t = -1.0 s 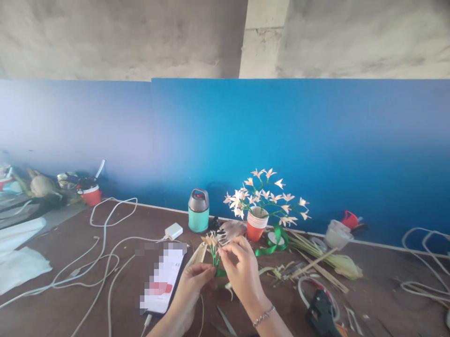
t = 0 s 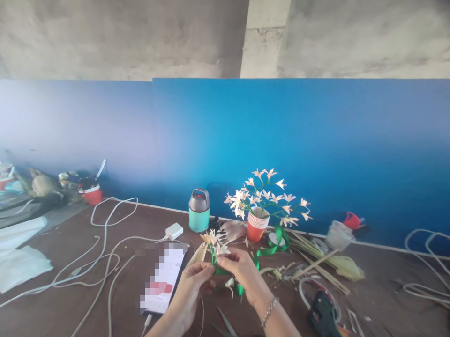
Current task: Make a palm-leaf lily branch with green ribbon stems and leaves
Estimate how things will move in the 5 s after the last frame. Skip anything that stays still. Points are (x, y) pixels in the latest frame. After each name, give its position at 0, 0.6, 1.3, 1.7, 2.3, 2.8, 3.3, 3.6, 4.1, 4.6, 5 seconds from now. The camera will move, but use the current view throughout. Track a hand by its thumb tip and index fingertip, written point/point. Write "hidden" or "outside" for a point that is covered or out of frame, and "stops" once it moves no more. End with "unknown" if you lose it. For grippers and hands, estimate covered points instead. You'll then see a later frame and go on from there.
green satin ribbon: (222, 271) (254, 266) (237, 291) (237, 293) (233, 289) stops
right hand: (217, 260)/(218, 260) (214, 256)/(216, 264) (218, 267)/(219, 270) (216, 266)/(215, 265) (215, 262)/(219, 268) (215, 264)/(216, 269) stops

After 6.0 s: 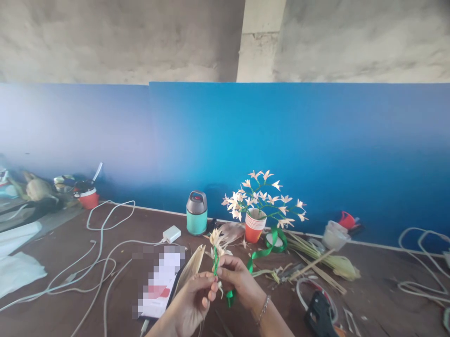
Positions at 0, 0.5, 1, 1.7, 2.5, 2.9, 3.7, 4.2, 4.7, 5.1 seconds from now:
palm-leaf lily sprig with green stem: (217, 251) (218, 258) (222, 244) (235, 242) (244, 247) (240, 237) (237, 232) (246, 234) (240, 231) (228, 234)
green satin ribbon: (230, 296) (233, 300) (236, 294) (252, 296) (252, 294) (260, 285) (251, 288) (252, 290) (253, 285) (255, 296)
left hand: (216, 278)/(213, 279) (217, 290)/(218, 290) (220, 269)/(215, 274) (236, 271)/(233, 273) (240, 284)/(242, 287) (239, 266)/(237, 265) (232, 258)/(230, 267) (240, 262)/(232, 268) (234, 252)/(233, 253) (234, 251)/(225, 261)
right hand: (217, 270)/(220, 274) (219, 279)/(218, 282) (214, 262)/(218, 270) (236, 265)/(236, 267) (244, 273)/(242, 275) (239, 256)/(243, 262) (234, 254)/(237, 254) (242, 259)/(242, 262) (237, 252)/(241, 256) (225, 260)/(232, 271)

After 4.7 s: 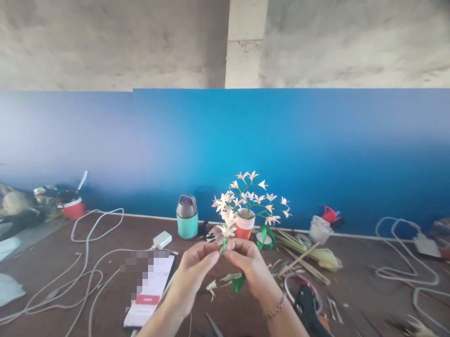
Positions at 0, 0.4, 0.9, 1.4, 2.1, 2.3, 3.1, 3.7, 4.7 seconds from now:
palm-leaf lily sprig with green stem: (227, 231) (215, 235) (215, 240) (226, 230) (236, 230) (239, 232) (229, 227) (230, 235) (230, 235)
green satin ribbon: (238, 283) (241, 293) (238, 300) (233, 286) (230, 285) (230, 283) (232, 284) (237, 292) (243, 282)
left hand: (221, 252)/(221, 253) (220, 251)/(212, 262) (217, 255)/(214, 267) (211, 258)/(218, 252) (219, 254)/(218, 264) (220, 255)/(216, 267) (216, 257)/(219, 258) (224, 268)/(225, 272) (227, 259)/(223, 266)
right hand: (224, 252)/(228, 256) (212, 261)/(219, 271) (216, 268)/(222, 273) (219, 245)/(223, 256) (222, 252)/(227, 256) (224, 255)/(228, 258) (218, 249)/(223, 256) (228, 260)/(232, 266) (226, 256)/(231, 262)

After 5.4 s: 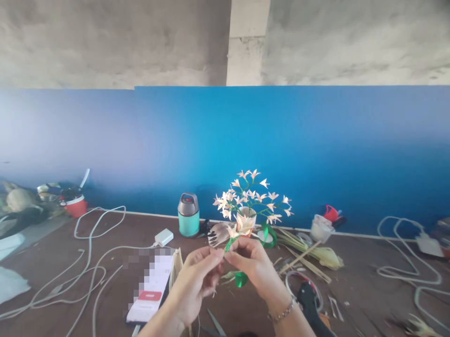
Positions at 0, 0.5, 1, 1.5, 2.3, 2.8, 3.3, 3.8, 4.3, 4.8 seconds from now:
palm-leaf lily sprig with green stem: (238, 232) (236, 230) (237, 229) (242, 235) (240, 233) (236, 232) (240, 238) (237, 237) (226, 230) (225, 229)
green satin ribbon: (240, 279) (239, 278) (236, 280) (240, 283) (237, 280) (233, 282) (231, 275) (234, 279) (233, 275) (232, 275)
left hand: (224, 251)/(219, 263) (222, 264)/(222, 255) (221, 254)/(220, 261) (227, 261)/(219, 265) (221, 250)/(214, 261) (219, 250)/(213, 261) (227, 265)/(219, 271) (218, 263)/(217, 266) (219, 255)/(212, 261) (220, 253)/(210, 258)

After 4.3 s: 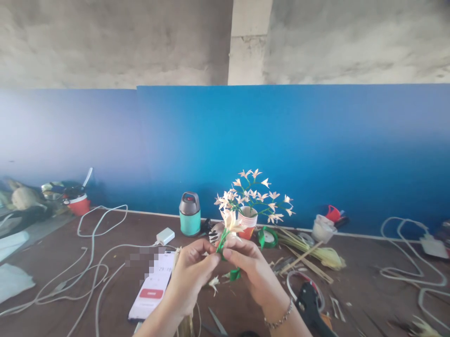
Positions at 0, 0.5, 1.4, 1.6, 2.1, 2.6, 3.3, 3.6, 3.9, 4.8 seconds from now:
palm-leaf lily sprig with green stem: (228, 229) (226, 229) (236, 235) (244, 240) (236, 243) (226, 234) (208, 219) (203, 213) (184, 205) (200, 211)
green satin ribbon: (234, 274) (233, 274) (230, 276) (238, 289) (230, 278) (236, 273) (216, 253) (218, 255) (220, 242) (224, 248)
left hand: (220, 254)/(213, 260) (221, 252)/(211, 257) (222, 257)/(213, 265) (227, 270)/(219, 276) (223, 273)/(218, 281) (222, 258)/(217, 267) (207, 240)/(204, 252) (205, 238)/(202, 247) (187, 225)/(184, 235) (200, 230)/(198, 239)
right hand: (225, 252)/(224, 252) (225, 251)/(225, 257) (228, 257)/(222, 244) (235, 269)/(227, 263) (225, 264)/(228, 260) (230, 244)/(222, 246) (219, 255)/(225, 260) (221, 260)/(228, 265) (242, 248)/(236, 255) (243, 255)/(239, 251)

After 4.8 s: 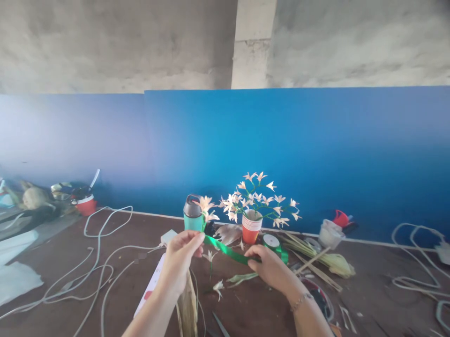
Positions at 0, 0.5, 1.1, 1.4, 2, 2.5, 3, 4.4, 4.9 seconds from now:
palm-leaf lily sprig with green stem: (205, 213) (228, 230) (238, 239) (241, 244) (226, 231) (219, 224) (243, 245) (240, 236) (228, 226)
green satin ribbon: (229, 252) (248, 286) (240, 285) (240, 294) (235, 278) (224, 261) (237, 297) (237, 293) (244, 308)
left hand: (205, 233)/(203, 242) (225, 252)/(224, 261) (233, 263)/(227, 272) (235, 269)/(229, 280) (225, 255)/(222, 269) (219, 250)/(215, 265) (236, 270)/(229, 279) (235, 266)/(228, 275) (224, 252)/(220, 263)
right hand: (248, 259)/(244, 255) (224, 263)/(233, 267) (236, 260)/(233, 261) (234, 264)/(237, 264) (233, 249)/(228, 256) (227, 255)/(237, 270) (234, 265)/(229, 264) (232, 255)/(239, 260) (225, 254)/(230, 264)

